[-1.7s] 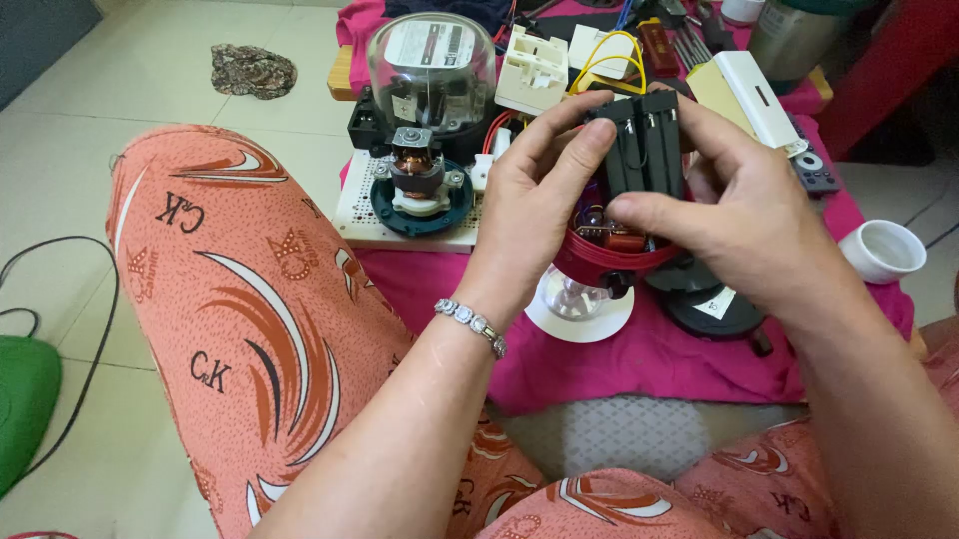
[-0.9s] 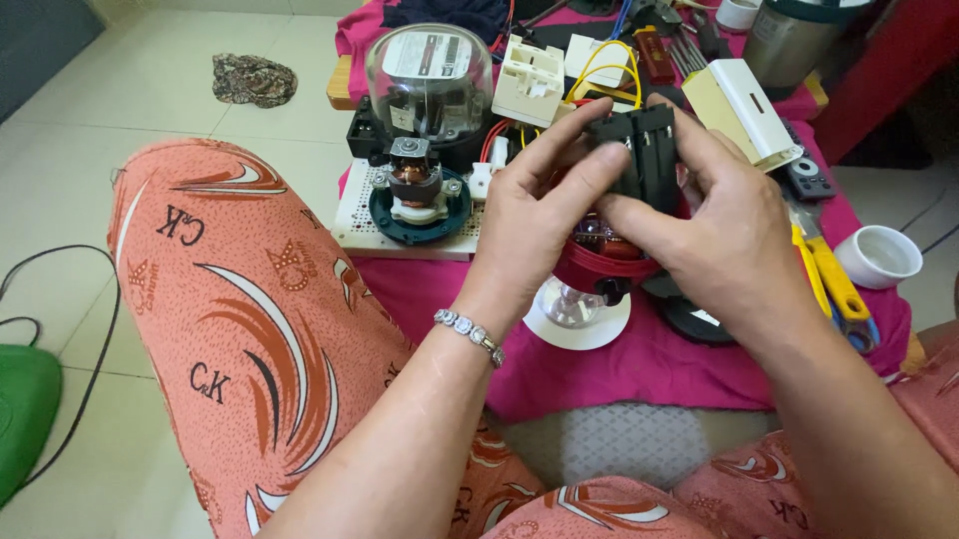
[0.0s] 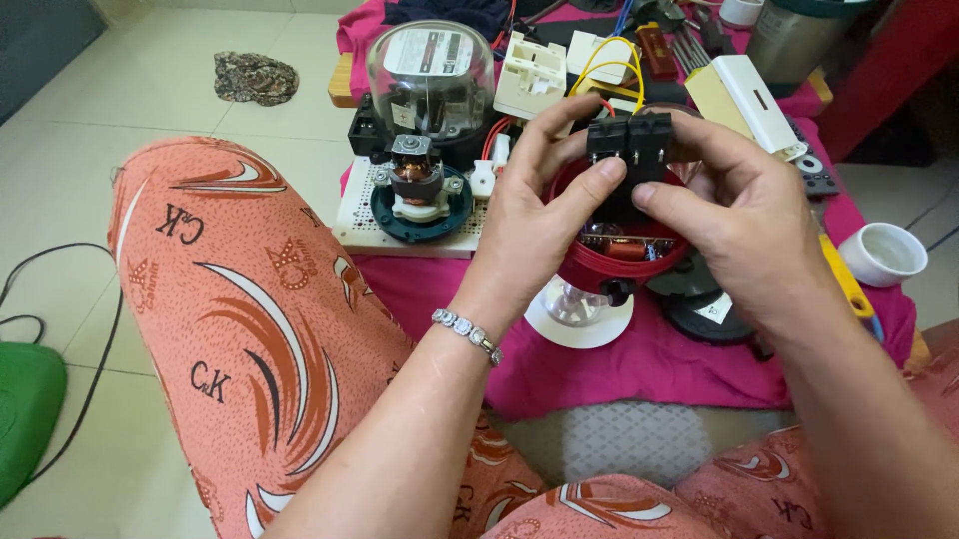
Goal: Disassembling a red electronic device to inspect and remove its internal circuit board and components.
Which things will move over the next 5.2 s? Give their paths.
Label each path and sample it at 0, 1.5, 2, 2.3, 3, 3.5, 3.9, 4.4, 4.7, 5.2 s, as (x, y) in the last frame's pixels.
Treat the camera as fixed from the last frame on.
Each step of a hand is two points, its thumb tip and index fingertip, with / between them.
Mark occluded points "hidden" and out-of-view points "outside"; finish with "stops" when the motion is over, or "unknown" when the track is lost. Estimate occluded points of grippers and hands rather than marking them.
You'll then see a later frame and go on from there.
red lantern body: (602, 258) (593, 250) (588, 256) (585, 251) (587, 250) (590, 246) (598, 244) (593, 249) (585, 251) (578, 251)
black battery pack with yellow pad: (629, 162) (514, 150) (497, 156) (495, 155) (522, 151) (496, 154) (494, 160) (523, 162) (533, 158) (498, 179)
left hand: (612, 178)/(596, 101) (462, 128)/(538, 106) (456, 138)/(524, 110) (451, 136)/(521, 109) (464, 122)/(528, 112) (438, 135)/(540, 105) (460, 139)/(533, 107) (495, 141)/(525, 119) (486, 122)/(519, 103) (439, 120)/(488, 125)
right hand: (654, 200)/(647, 123) (620, 200)/(610, 180) (587, 220)/(616, 226) (608, 206)/(607, 204) (621, 157)/(618, 141) (614, 164)/(616, 138) (623, 161)/(627, 145) (610, 162)/(602, 144) (615, 158)/(620, 129) (592, 163)/(596, 147)

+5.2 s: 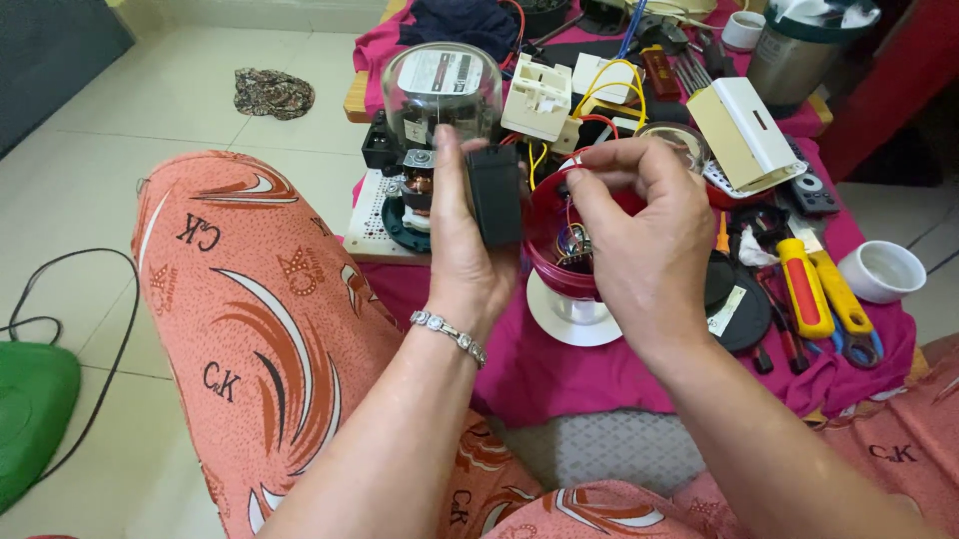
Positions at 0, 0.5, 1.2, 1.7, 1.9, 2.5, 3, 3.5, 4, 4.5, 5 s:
red lantern body: (569, 264) (564, 264) (565, 265) (564, 265) (567, 263) (568, 260) (574, 261) (576, 262) (580, 266) (585, 267) (606, 275)
black battery pack with yellow pad: (494, 195) (478, 208) (474, 197) (479, 197) (483, 197) (481, 196) (478, 197) (486, 199) (540, 194) (579, 186) (614, 219)
left hand: (437, 140)/(485, 144) (449, 158)/(469, 154) (439, 137)/(468, 132) (449, 133)/(475, 131) (452, 133)/(477, 133) (448, 133)/(477, 132) (443, 135)/(472, 131) (457, 133)/(484, 134) (487, 103)/(549, 135) (556, 99)/(566, 106) (593, 124)/(588, 126)
right hand: (582, 180)/(585, 165) (574, 186)/(575, 176) (568, 193)/(569, 185) (573, 193)/(570, 185) (578, 197)/(575, 186) (578, 194)/(576, 183) (596, 200)/(591, 183) (610, 174)/(600, 147) (637, 158)/(606, 133) (666, 151)/(607, 134) (702, 154)/(622, 144)

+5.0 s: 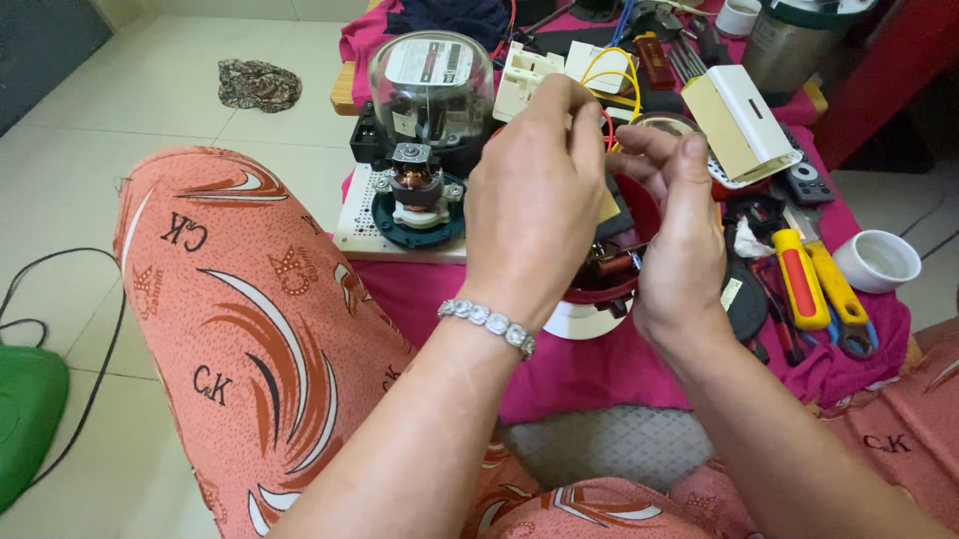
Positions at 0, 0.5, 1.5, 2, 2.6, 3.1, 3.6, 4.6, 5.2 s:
red lantern body: (604, 269) (611, 269) (600, 262) (605, 263) (616, 250) (613, 260) (605, 265) (604, 265) (613, 271)
left hand: (590, 114)/(584, 117) (617, 139)/(594, 161) (609, 211)/(610, 187) (619, 234)/(632, 179) (611, 308)/(605, 143) (605, 317)/(598, 160) (603, 318)/(598, 169) (611, 313)/(599, 164) (615, 316)/(618, 169)
right hand: (702, 144)/(619, 135) (708, 147)/(621, 137) (733, 142)/(638, 138) (736, 137)/(638, 135) (733, 124)/(649, 129) (650, 274)/(631, 253) (648, 282)/(642, 267) (651, 279)/(619, 267) (655, 284)/(644, 285)

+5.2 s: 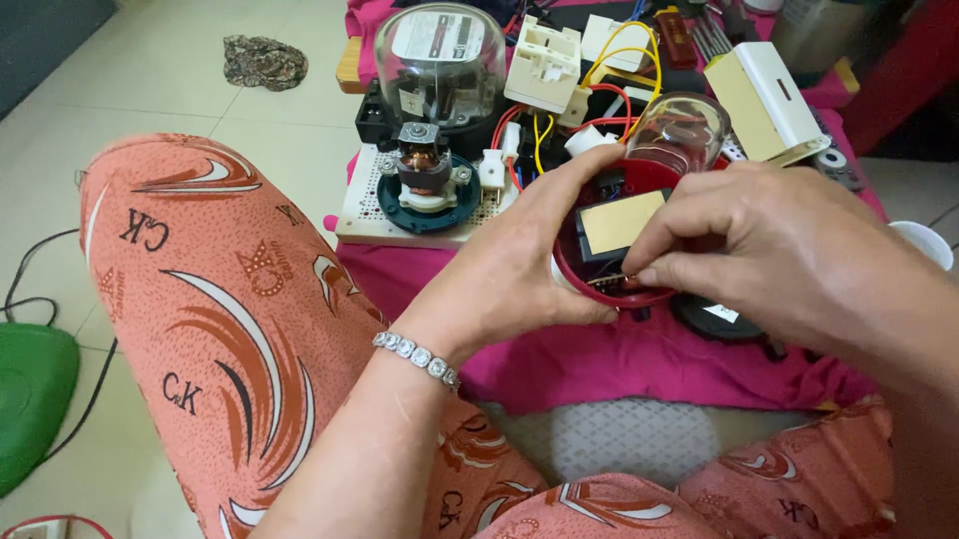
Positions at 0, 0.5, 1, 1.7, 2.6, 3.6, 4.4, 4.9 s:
red lantern body: (611, 265) (617, 244) (614, 237) (615, 238) (613, 236) stops
black battery pack with yellow pad: (622, 226) (620, 211) (616, 201) (615, 205) (619, 200) (611, 194) stops
left hand: (613, 313)/(617, 153) (612, 306)/(600, 129) (609, 301)/(593, 136) (623, 305)/(591, 140) (594, 205)/(595, 153) (552, 161)/(586, 158) (578, 193)/(592, 164) (577, 191)/(593, 166)
right hand: (658, 278)/(646, 279) (657, 235)/(675, 161) (659, 191)/(638, 160) (655, 196)/(636, 166) (660, 170)/(639, 163) (655, 189)/(632, 153) (737, 160)/(727, 167) (719, 253)/(760, 252)

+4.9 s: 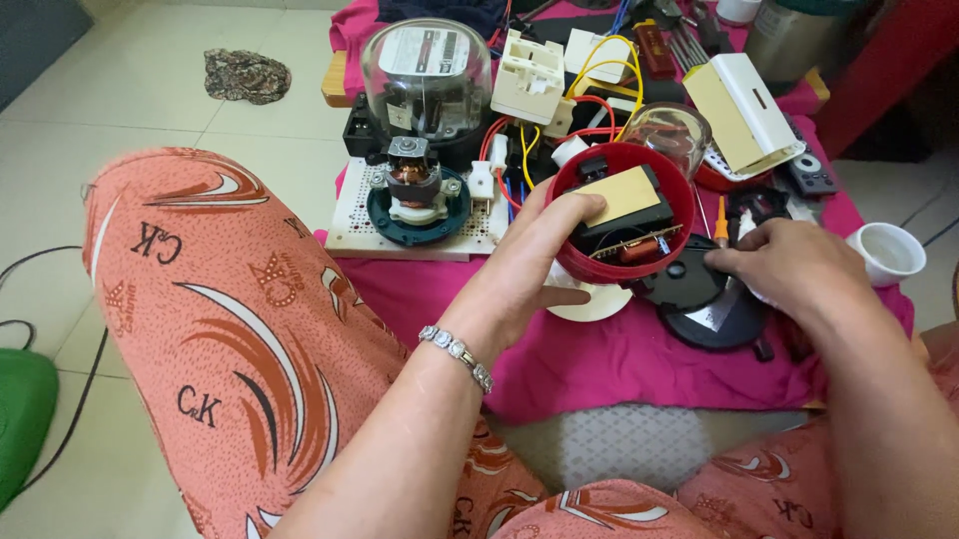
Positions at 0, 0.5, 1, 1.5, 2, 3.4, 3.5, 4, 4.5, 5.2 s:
black round lid with center hub: (686, 274) (725, 239) (759, 181) (778, 149) (747, 169) (617, 199) (617, 204) (614, 202) stops
left hand: (586, 201)/(595, 176) (573, 185)/(595, 180) (562, 178)/(591, 181) (560, 180)/(588, 176) (559, 181)/(588, 174) (539, 167)/(581, 174) (541, 167)/(583, 178) (543, 167)/(584, 178) (547, 166)/(587, 186) (539, 168)/(579, 196)
right hand: (710, 260)/(748, 258) (761, 211)/(756, 217) (807, 158)/(768, 163) (812, 158)/(742, 128) (761, 146)/(732, 173) (656, 145)/(646, 134) (655, 147)/(645, 132) (635, 165)/(628, 138) (635, 168)/(620, 136) (629, 162)/(614, 137)

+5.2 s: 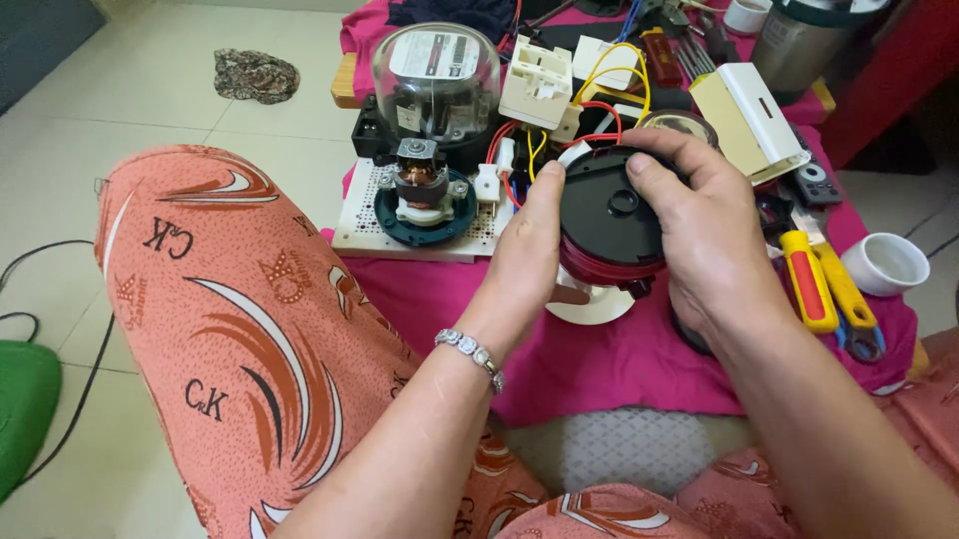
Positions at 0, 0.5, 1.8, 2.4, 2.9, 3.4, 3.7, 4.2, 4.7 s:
black round lid with center hub: (619, 204) (618, 202) (637, 170) (633, 166) (631, 173) (630, 172) (634, 171) (630, 168) (624, 185)
left hand: (548, 170)/(586, 199) (548, 163)/(593, 201) (575, 162)/(591, 149) (603, 167)/(584, 144) (597, 183)/(584, 153) (600, 182)/(581, 149) (595, 164)/(583, 141) (596, 178)/(577, 142) (583, 199)/(586, 146)
right hand: (638, 167)/(623, 141) (637, 166)/(625, 143) (670, 145)/(638, 118) (649, 167)/(641, 110) (645, 177)/(644, 112) (665, 183)/(646, 115) (672, 176)/(645, 118) (665, 192)/(654, 105) (667, 189)/(628, 163)

